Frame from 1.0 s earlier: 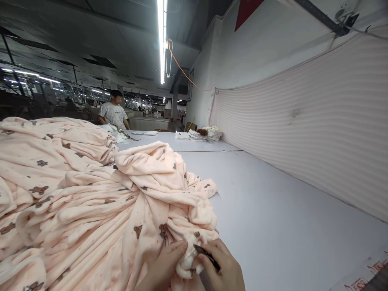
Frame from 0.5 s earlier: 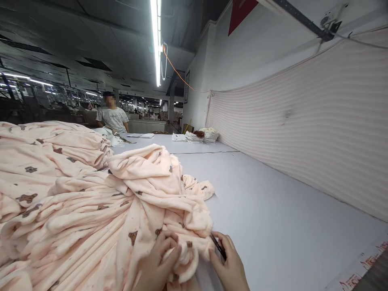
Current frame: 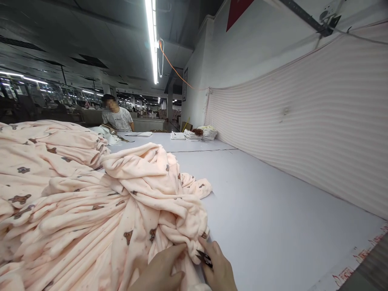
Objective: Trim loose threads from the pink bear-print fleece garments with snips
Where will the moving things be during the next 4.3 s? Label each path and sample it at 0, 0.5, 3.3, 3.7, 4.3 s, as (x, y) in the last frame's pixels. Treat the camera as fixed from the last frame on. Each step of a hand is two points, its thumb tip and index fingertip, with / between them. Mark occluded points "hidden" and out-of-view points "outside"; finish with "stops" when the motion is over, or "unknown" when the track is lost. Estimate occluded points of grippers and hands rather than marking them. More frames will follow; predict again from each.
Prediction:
black thread snips: (205, 259) (215, 244) (216, 242) (211, 236) (218, 234)
pink bear-print fleece garment: (158, 206) (159, 204) (159, 194) stops
left hand: (177, 277)/(188, 258) (190, 252)/(194, 241) unknown
right hand: (210, 261)/(201, 240) (205, 240)/(203, 242) (210, 241)/(206, 237) (206, 233)/(207, 234) (211, 235)/(207, 229)

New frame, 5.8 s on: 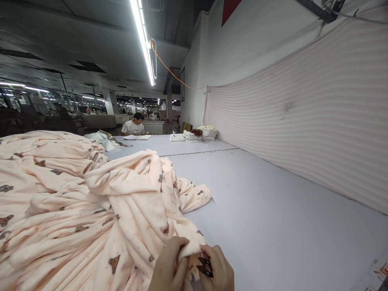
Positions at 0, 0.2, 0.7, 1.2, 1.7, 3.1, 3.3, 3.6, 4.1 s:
black thread snips: (206, 267) (206, 250) (205, 262) (208, 259) (211, 268) (221, 238) (215, 249) (219, 250) (210, 257)
left hand: (188, 255)/(189, 248) (191, 250)/(194, 259) (187, 248)/(195, 250) (186, 250)/(195, 251) (169, 254)/(171, 256) unknown
right hand: (200, 256)/(199, 251) (203, 246)/(204, 251) (197, 258)/(194, 250) (199, 256)/(195, 249) (207, 266)/(202, 264) (215, 231)/(209, 230) (208, 247)/(206, 239) (213, 246)/(212, 247) (205, 256)/(201, 247)

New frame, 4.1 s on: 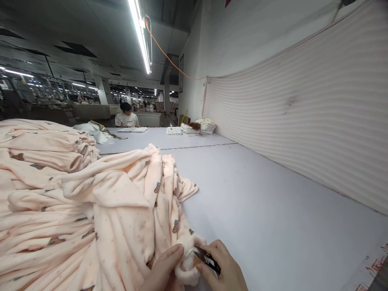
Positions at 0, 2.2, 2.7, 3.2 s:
black thread snips: (207, 259) hidden hidden (164, 176)
pink bear-print fleece garment: (142, 217) hidden (162, 185) (161, 187)

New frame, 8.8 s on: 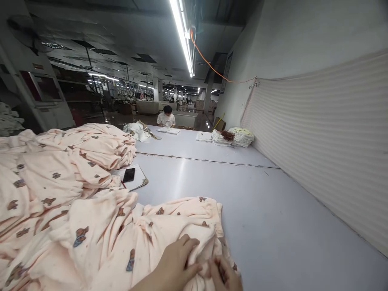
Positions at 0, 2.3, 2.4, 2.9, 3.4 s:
black thread snips: (221, 272) outside outside (229, 267) (230, 274)
pink bear-print fleece garment: (167, 242) (164, 270) (169, 265) (170, 257) (171, 256)
left hand: (197, 265)/(200, 245) outside outside/(175, 290) outside outside/(203, 286)
right hand: (206, 258)/(206, 270) outside outside (217, 261)/(215, 261) (219, 268)/(214, 264)

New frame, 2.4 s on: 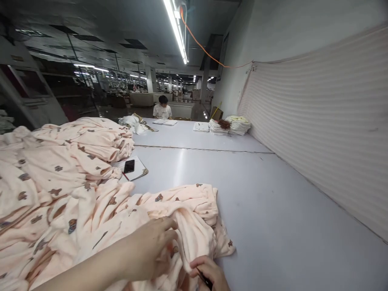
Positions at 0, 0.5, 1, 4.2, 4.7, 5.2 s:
black thread snips: (206, 280) (223, 233) (222, 238) (213, 257) (201, 247) (196, 246)
pink bear-print fleece garment: (170, 233) (172, 229) (172, 228) (160, 241) (162, 242) (164, 242)
left hand: (163, 262)/(176, 249) (193, 280)/(192, 260) (202, 257)/(200, 249) unknown
right hand: (197, 277)/(191, 279) (212, 230)/(210, 230) (213, 233)/(209, 232) (201, 256)/(196, 258) (195, 247)/(191, 243) (187, 248)/(187, 252)

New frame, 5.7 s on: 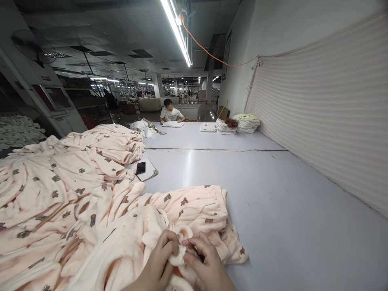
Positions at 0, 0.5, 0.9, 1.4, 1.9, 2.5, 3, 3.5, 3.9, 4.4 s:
black thread snips: (199, 255) (205, 255) (201, 255) (198, 267) (199, 272) (201, 267) (230, 217) (221, 228) (230, 220) (221, 224)
pink bear-print fleece garment: (172, 238) (173, 238) (173, 232) (173, 230) (173, 234) (174, 232) (183, 224) (186, 219) stops
left hand: (172, 253)/(173, 262) (174, 259)/(173, 266) (174, 272)/(174, 265) (174, 274)/(172, 269) (176, 271)/(174, 274) (176, 280)/(172, 275) (199, 241)/(207, 252) (208, 222)/(215, 219) (205, 215)/(208, 215) (200, 217)/(202, 213)
right hand: (187, 256)/(183, 247) (194, 253)/(193, 250) (193, 250)/(190, 259) (192, 270)/(188, 270) (193, 278)/(188, 283) (194, 274)/(191, 282) (223, 213)/(223, 207) (216, 223)/(217, 224) (223, 214)/(220, 217) (216, 220)/(212, 216)

